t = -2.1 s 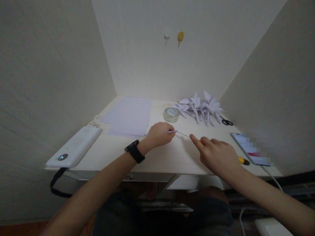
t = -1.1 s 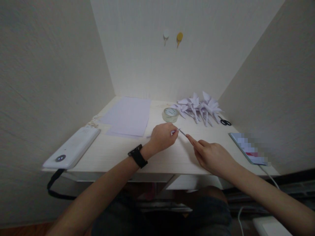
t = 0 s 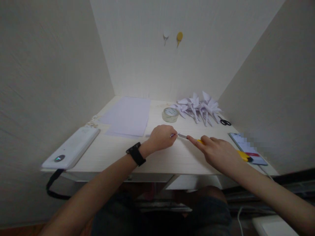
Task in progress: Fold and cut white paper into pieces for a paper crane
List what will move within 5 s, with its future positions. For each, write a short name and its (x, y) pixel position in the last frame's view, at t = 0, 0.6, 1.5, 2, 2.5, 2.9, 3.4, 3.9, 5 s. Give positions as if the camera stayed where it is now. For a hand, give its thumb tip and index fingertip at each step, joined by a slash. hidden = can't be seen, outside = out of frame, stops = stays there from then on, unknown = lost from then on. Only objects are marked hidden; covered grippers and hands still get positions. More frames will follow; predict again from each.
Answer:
yellow utility knife: (213, 146) (210, 148) (211, 141) (215, 142) (214, 142) (214, 141) (220, 145) stops
thin rolled paper stick: (165, 135) (165, 135) (163, 123) (167, 125) (168, 125) (169, 126) (164, 127) (160, 124) hidden
left hand: (176, 135)/(175, 138) (176, 134)/(175, 137) (170, 127)/(172, 124) (176, 128)/(175, 129) (177, 126)/(179, 129) (172, 127)/(171, 126) (139, 131)/(137, 133) (131, 127)/(133, 128) (155, 115)/(156, 111)
right hand: (206, 148)/(188, 137) (207, 148)/(189, 136) (205, 136)/(202, 130) (207, 136)/(204, 132) (206, 136)/(203, 133) (206, 137)/(203, 132) (177, 134)/(173, 129) (169, 129)/(166, 127) (177, 121)/(169, 119)

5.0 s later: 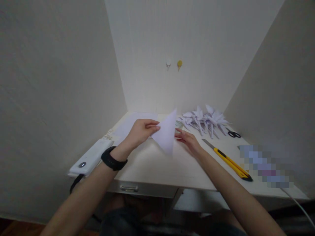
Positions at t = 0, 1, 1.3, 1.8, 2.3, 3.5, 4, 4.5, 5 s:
folded white paper triangle: (166, 133) (172, 142) (173, 142) (179, 147) (184, 136) (186, 134) (185, 134) (184, 134) (184, 152)
left hand: (160, 128)/(160, 124) (170, 125)/(170, 129) (170, 124)/(171, 128) (174, 127)/(176, 131) (181, 138)/(180, 137) (179, 139)/(177, 132) (178, 135)/(177, 133) (179, 136)/(177, 137) (181, 133)/(180, 138)
right hand: (180, 133)/(174, 132) (183, 144)/(184, 148) (199, 148)/(200, 152) (182, 146)/(184, 149) (188, 136)/(188, 137) (187, 136)/(188, 138) (187, 136)/(189, 138) (186, 136)/(187, 138) (184, 142)/(183, 144)

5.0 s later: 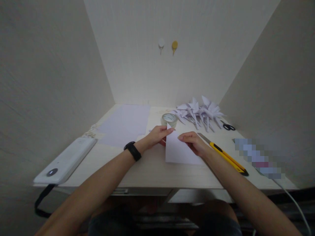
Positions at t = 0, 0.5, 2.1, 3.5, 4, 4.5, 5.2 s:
folded white paper triangle: (179, 150) (172, 141) (181, 132) (169, 169) (169, 162) (171, 160) (169, 153)
left hand: (175, 129)/(174, 134) (163, 120)/(165, 125) (180, 140)/(179, 135) (149, 180)/(156, 160) (148, 168)/(149, 162) (146, 168)/(147, 162) (145, 164)/(143, 160)
right hand: (179, 139)/(178, 140) (185, 141)/(183, 144) unknown

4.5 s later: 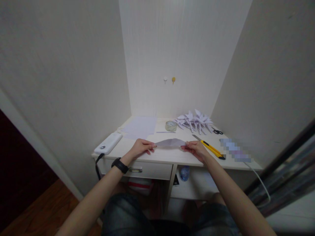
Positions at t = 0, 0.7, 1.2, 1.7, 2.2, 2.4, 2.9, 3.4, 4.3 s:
folded white paper triangle: (170, 144) (169, 139) (170, 143) (169, 136) (173, 132) (173, 127) stops
left hand: (156, 146)/(156, 146) (155, 144)/(154, 145) (161, 148)/(158, 147) (166, 136)/(161, 140) (169, 128)/(164, 125) (168, 124)/(166, 124) stops
right hand: (186, 144)/(184, 146) (184, 142)/(184, 144) (183, 144)/(185, 146) (185, 136)/(189, 130) (171, 129)/(176, 126) (170, 126)/(174, 122) (170, 126)/(175, 123) (170, 126)/(175, 122) (175, 120)/(177, 121)

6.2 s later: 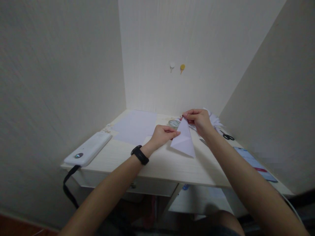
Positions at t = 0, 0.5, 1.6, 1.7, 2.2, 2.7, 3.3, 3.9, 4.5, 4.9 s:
folded white paper triangle: (183, 141) (183, 142) (182, 142) (182, 143) (183, 144) (181, 141) (185, 147) (183, 151) (180, 152) (177, 149)
left hand: (180, 133)/(178, 134) (180, 134)/(177, 135) (180, 134)/(176, 136) (180, 134)/(177, 136) (180, 135)/(177, 137) (179, 133)/(177, 134) (179, 129)/(177, 130) (177, 127)/(174, 128) (176, 128)/(174, 134) (177, 128)/(173, 135)
right hand: (182, 115)/(184, 115) (182, 115)/(184, 116) (184, 118)/(185, 118) (184, 118)/(185, 118) (183, 118)/(186, 119) (183, 119)/(186, 123) (178, 128)/(181, 130) (176, 135)/(178, 139) (176, 139)/(179, 143) (178, 141)/(182, 145)

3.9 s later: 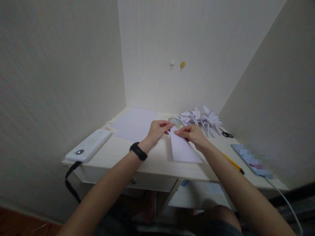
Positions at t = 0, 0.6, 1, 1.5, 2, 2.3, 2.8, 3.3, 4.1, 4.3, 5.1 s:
folded white paper triangle: (182, 148) (178, 148) (176, 146) (172, 143) (170, 141) (170, 141) (169, 141) (168, 140) (175, 143) (174, 148) (179, 157)
left hand: (176, 124)/(174, 126) (175, 126)/(173, 131) (176, 125)/(172, 132) (174, 127)/(168, 133) (170, 126)/(167, 131) (170, 126)/(166, 131) (169, 125)/(165, 130) (167, 122)/(163, 128) (168, 122)/(165, 118) (176, 138)/(176, 136) (180, 145)/(179, 146)
right hand: (175, 132)/(177, 136) (175, 136)/(178, 140) (177, 138)/(181, 142) (175, 140)/(180, 145) (177, 147)/(182, 152) (177, 149)/(184, 154) (177, 153)/(185, 158) (181, 156)/(186, 160) (187, 143)/(187, 145) (185, 144)/(186, 146) (189, 147)/(189, 151)

